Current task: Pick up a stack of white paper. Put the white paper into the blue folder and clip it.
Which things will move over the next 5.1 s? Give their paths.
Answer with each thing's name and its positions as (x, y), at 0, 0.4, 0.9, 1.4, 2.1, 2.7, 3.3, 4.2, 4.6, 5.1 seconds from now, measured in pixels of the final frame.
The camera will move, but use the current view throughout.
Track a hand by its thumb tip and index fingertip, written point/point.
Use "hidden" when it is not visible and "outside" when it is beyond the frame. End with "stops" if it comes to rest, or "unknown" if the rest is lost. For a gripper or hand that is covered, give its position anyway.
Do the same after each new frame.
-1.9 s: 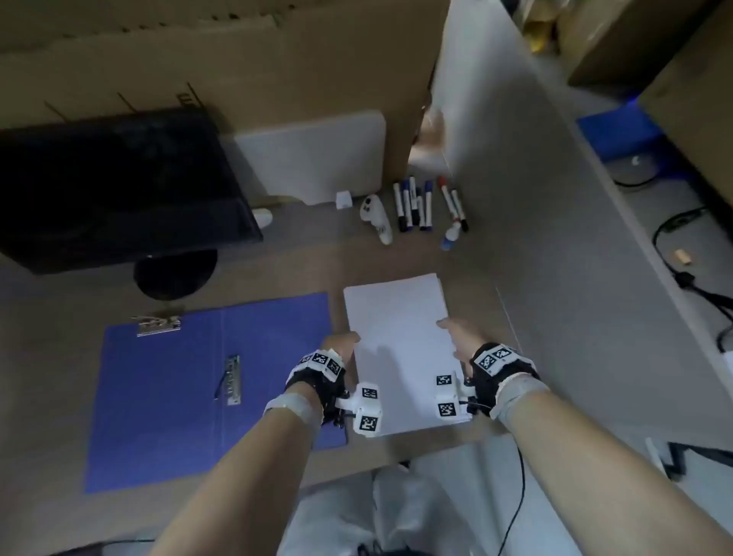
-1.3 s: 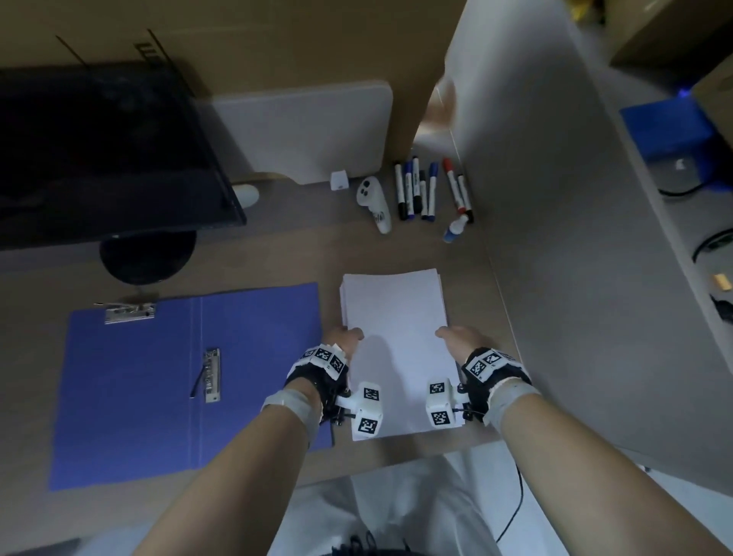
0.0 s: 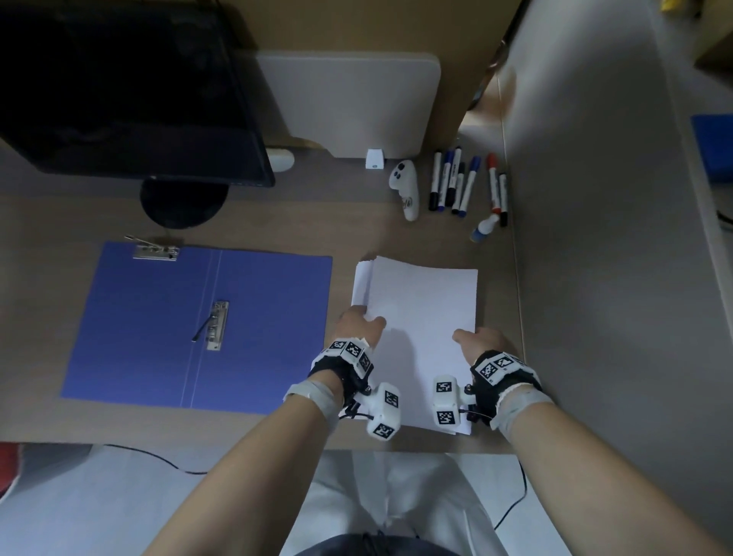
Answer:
stack of white paper: (418, 344) (419, 347) (425, 353) (410, 323) (271, 255) (261, 246) (254, 243) (262, 279) (266, 335) (283, 366)
left hand: (381, 321)/(367, 308) (394, 332)/(370, 321) (405, 329)/(385, 315) (368, 327)/(364, 319) (222, 278)/(222, 270) (226, 237)/(217, 224) (182, 176)/(179, 196) (225, 242)/(227, 247) (229, 308)/(229, 311) (195, 341)/(205, 344)
right hand: (458, 338)/(464, 346) (455, 337)/(464, 345) (448, 341)/(462, 345) (435, 311)/(442, 306) (294, 268)/(304, 261) (279, 261)/(302, 254) (302, 189)/(324, 207) (277, 256)/(305, 262) (278, 318)/(312, 320) (293, 348)/(336, 350)

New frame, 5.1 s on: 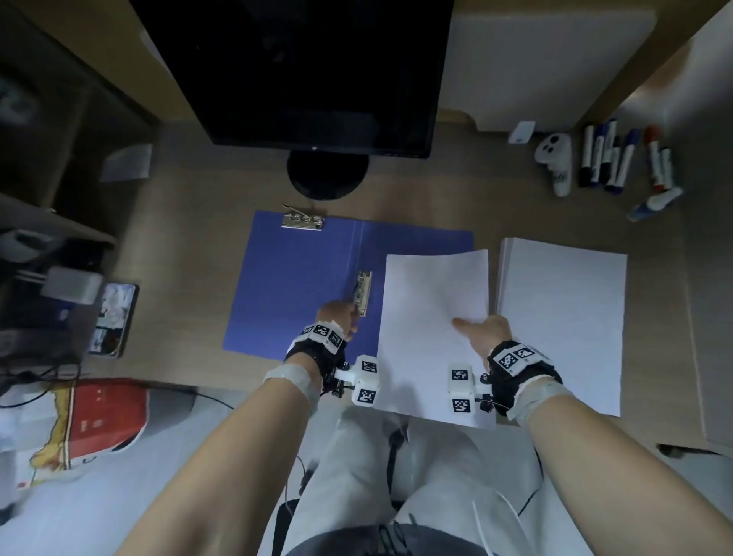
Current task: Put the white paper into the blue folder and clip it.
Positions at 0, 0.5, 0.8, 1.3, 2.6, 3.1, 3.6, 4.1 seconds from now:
stack of white paper: (435, 335) (425, 325) (423, 320) (433, 314) (410, 305) (413, 301) (412, 295) (409, 295)
left hand: (352, 305)/(354, 310) (356, 273)/(360, 269) (354, 275)/(355, 267) (384, 310)/(379, 319) (357, 323)/(348, 328) (366, 322)/(354, 335) (367, 314)/(352, 325) (359, 312)/(357, 326)
right hand: (454, 317)/(487, 324) (436, 303)/(472, 318) (435, 299)/(470, 313) (450, 295)/(492, 303) (430, 291)/(446, 293) (465, 295)/(459, 297) (449, 292)/(462, 280) (448, 292)/(467, 285)

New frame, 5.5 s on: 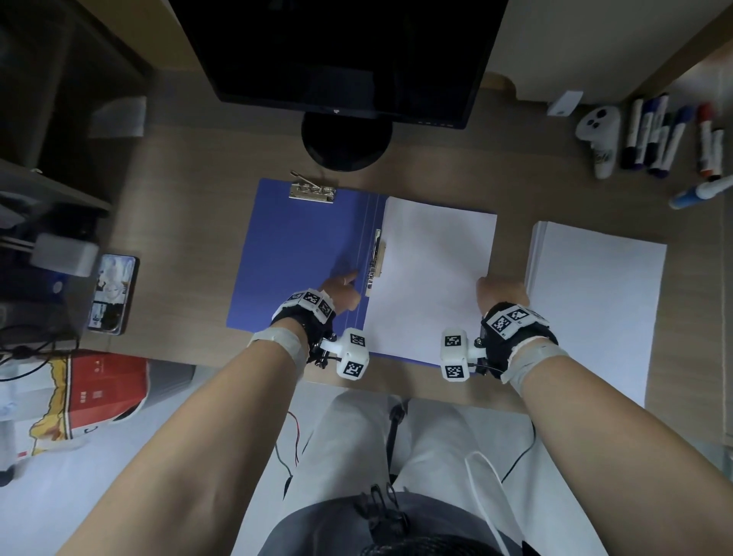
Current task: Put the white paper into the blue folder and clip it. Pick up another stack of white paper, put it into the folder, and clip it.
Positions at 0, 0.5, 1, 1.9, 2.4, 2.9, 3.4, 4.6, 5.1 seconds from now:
left hand: (351, 304)/(361, 268) (347, 276)/(350, 271) (362, 248)/(364, 225) (371, 257)/(372, 264) (372, 285)/(357, 282) (377, 298)/(356, 290) (376, 300)/(354, 285) (386, 241)/(378, 225) (553, 289)/(550, 293)
right hand: (491, 291)/(485, 292) (482, 273)/(484, 275) (426, 259)/(424, 245) (419, 262)/(418, 248) (413, 265)/(411, 253) (414, 265)/(411, 253) (414, 268)/(412, 253) (463, 273)/(474, 260) (632, 311)/(656, 318)

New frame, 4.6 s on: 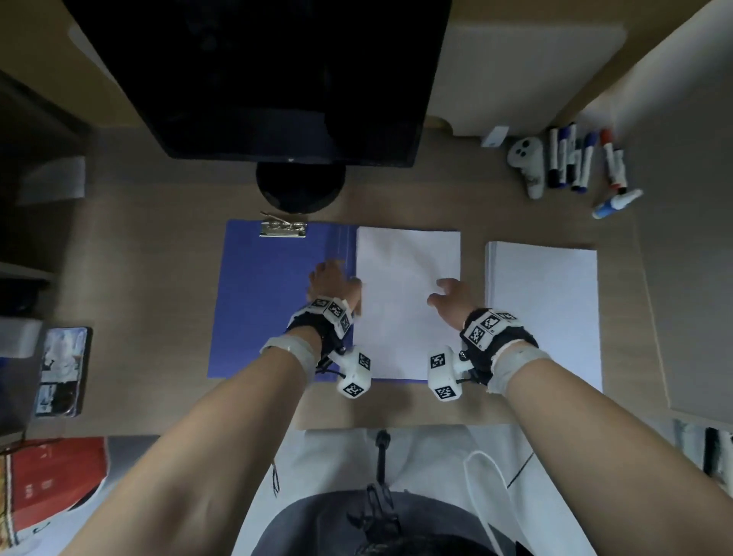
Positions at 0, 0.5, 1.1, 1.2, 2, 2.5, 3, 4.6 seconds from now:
stack of white paper: (544, 315) (552, 318) (558, 317) (551, 315) (270, 237) (243, 272) (232, 254) (265, 319)
left hand: (354, 279)/(344, 263) (511, 304)/(508, 307) (525, 310)/(502, 302) (519, 305)/(493, 298) (220, 273)/(222, 259) (197, 289)/(194, 279) (203, 288)/(196, 278) (215, 316)/(214, 321)
right hand: (430, 300)/(437, 285) (578, 314)/(598, 316) (592, 301)/(602, 321) (591, 306)/(600, 312) (315, 260)/(327, 255) (270, 285)/(281, 280) (256, 263)/(273, 275) (257, 247)/(289, 212)

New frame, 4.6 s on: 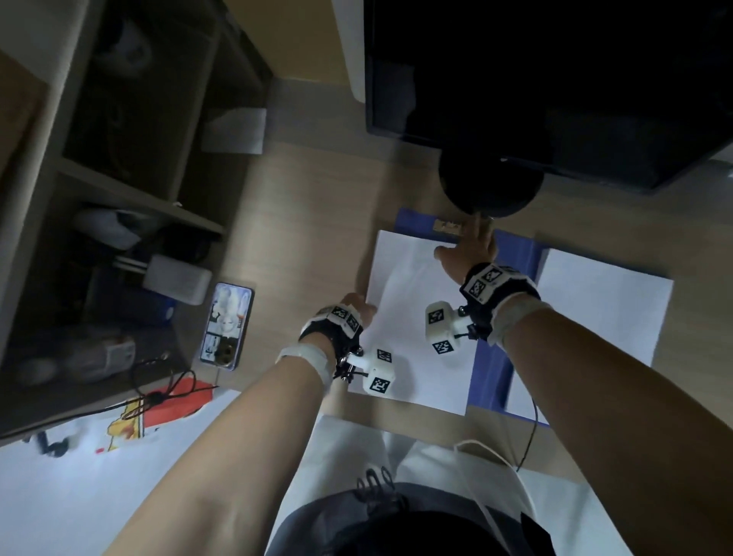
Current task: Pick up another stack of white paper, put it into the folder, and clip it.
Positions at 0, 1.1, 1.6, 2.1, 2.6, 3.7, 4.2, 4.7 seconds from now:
stack of white paper: (417, 321) (422, 318) (427, 321) (433, 318) (435, 316) (442, 302) stops
left hand: (372, 308)/(363, 309) (378, 293)/(371, 292) (384, 296)/(376, 292) (387, 289)/(382, 290) (394, 291)/(386, 290) (401, 274)/(399, 283) (407, 270)/(392, 251) (404, 268)/(385, 248)
right hand: (437, 249)/(477, 215) (455, 287)/(489, 305) (480, 295)/(484, 300) (502, 297)/(498, 296) (498, 300)/(489, 301) (511, 290)/(495, 287) (512, 279)/(503, 284) (505, 279)/(494, 290)

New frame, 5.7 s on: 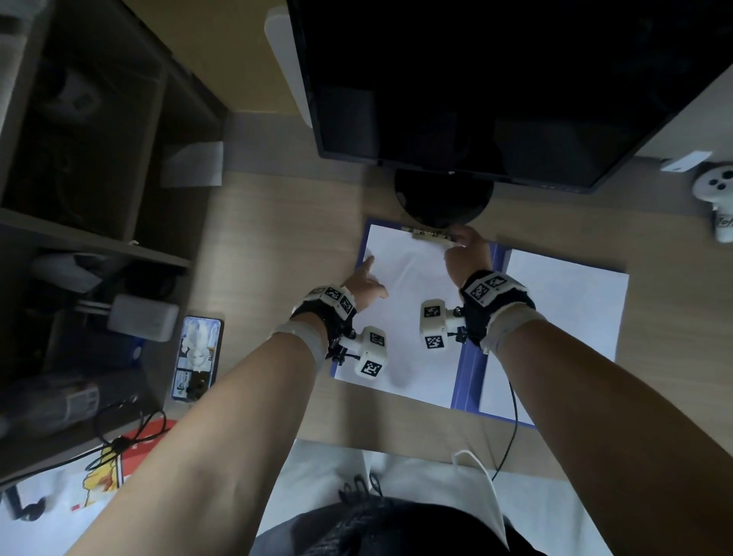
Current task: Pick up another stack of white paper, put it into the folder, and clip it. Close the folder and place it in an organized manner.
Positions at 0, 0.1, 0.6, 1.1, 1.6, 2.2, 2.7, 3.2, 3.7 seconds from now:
stack of white paper: (404, 313) (404, 312) (408, 314) (408, 314) (408, 314) (408, 314) (414, 320) (576, 288) hidden
blue folder: (479, 327) (479, 327) (479, 327) (479, 327) (479, 327) (476, 328) (481, 340) (526, 356) (565, 346)
left hand: (383, 295)/(373, 268) (382, 293)/(366, 260) (385, 294)/(369, 256) (376, 292)/(368, 257) (373, 287)/(362, 257) (363, 298)/(361, 298) (372, 284)/(368, 294) (572, 303)/(559, 318) (545, 337)/(515, 341)
right hand: (456, 255)/(449, 230) (450, 258)/(441, 223) (431, 269)/(422, 214) (419, 267)/(406, 223) (426, 268)/(411, 220) (446, 332)/(473, 306) (436, 329)/(452, 296) (574, 297)/(549, 297) (639, 352)/(631, 354)

